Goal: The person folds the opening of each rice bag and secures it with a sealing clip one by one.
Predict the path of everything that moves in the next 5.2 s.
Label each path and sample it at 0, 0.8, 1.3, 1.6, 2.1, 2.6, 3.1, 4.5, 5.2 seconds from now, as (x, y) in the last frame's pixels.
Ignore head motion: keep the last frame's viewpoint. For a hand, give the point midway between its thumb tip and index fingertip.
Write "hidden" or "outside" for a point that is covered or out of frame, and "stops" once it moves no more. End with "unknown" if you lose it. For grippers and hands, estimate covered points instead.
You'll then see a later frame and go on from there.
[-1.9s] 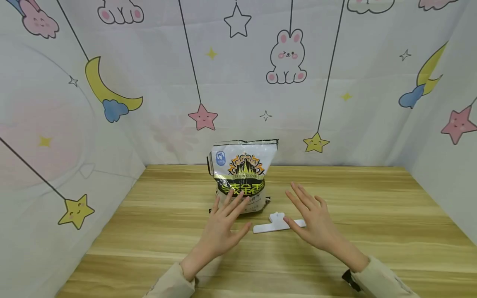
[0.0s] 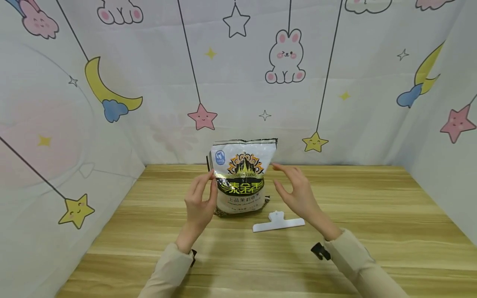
left hand: (211, 175) (201, 165) (199, 163) (197, 163) (198, 164) (201, 166) (204, 164) stops
right hand: (269, 172) (259, 158) (254, 150) (252, 146) (241, 138) (234, 137) (227, 136) (221, 142) (222, 143)

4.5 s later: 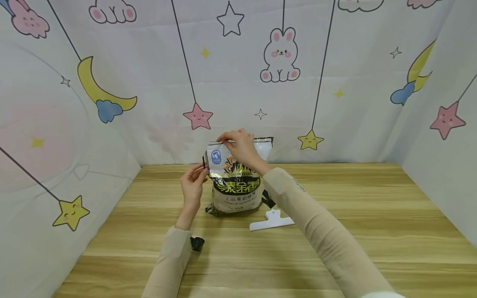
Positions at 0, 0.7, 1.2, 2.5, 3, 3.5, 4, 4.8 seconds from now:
left hand: (203, 166) (203, 166) (203, 166) (203, 166) (202, 161) (209, 158) stops

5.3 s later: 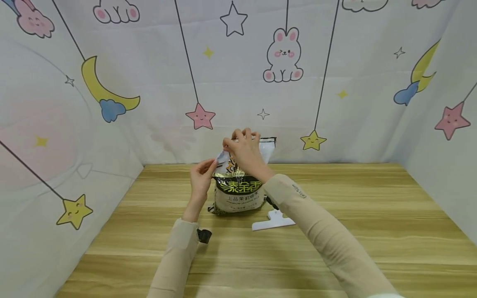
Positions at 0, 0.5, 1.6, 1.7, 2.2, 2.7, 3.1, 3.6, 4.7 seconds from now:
right hand: (221, 147) (223, 145) (224, 148) (225, 149) (228, 152) (233, 157) (235, 163) (241, 169) (256, 188)

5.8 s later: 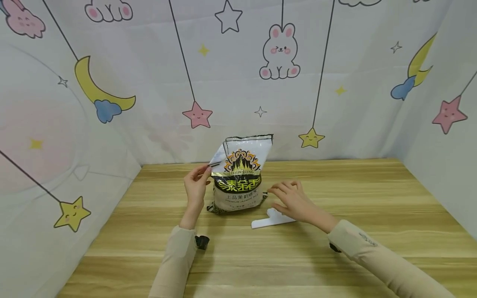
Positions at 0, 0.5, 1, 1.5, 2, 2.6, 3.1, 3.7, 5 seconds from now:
right hand: (265, 197) (265, 205) (265, 210) (268, 213) stops

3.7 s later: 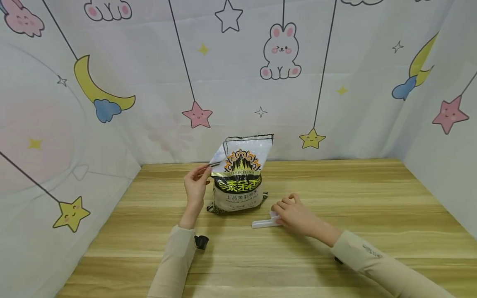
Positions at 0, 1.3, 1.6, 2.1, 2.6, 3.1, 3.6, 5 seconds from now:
white sealing clip: (276, 220) (276, 219) (276, 216) (276, 209) (277, 202) (278, 194) (280, 177) (276, 153)
right hand: (269, 215) (269, 214) (270, 211) (270, 205) (270, 198) (272, 191) (274, 173) (270, 148)

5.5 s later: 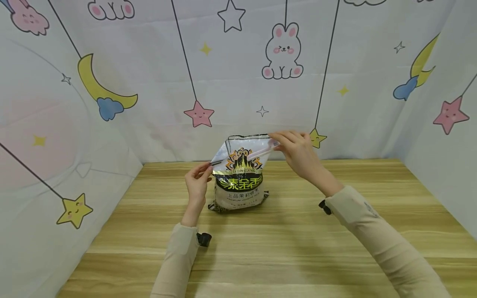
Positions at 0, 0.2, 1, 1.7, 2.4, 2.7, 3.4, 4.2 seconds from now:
white sealing clip: (273, 147) (271, 145) (263, 137) (257, 130) (252, 130) (247, 128) (245, 126) (244, 125)
right hand: (267, 142) (265, 141) (258, 133) (253, 127) (245, 126) (242, 123) (239, 123) (236, 121)

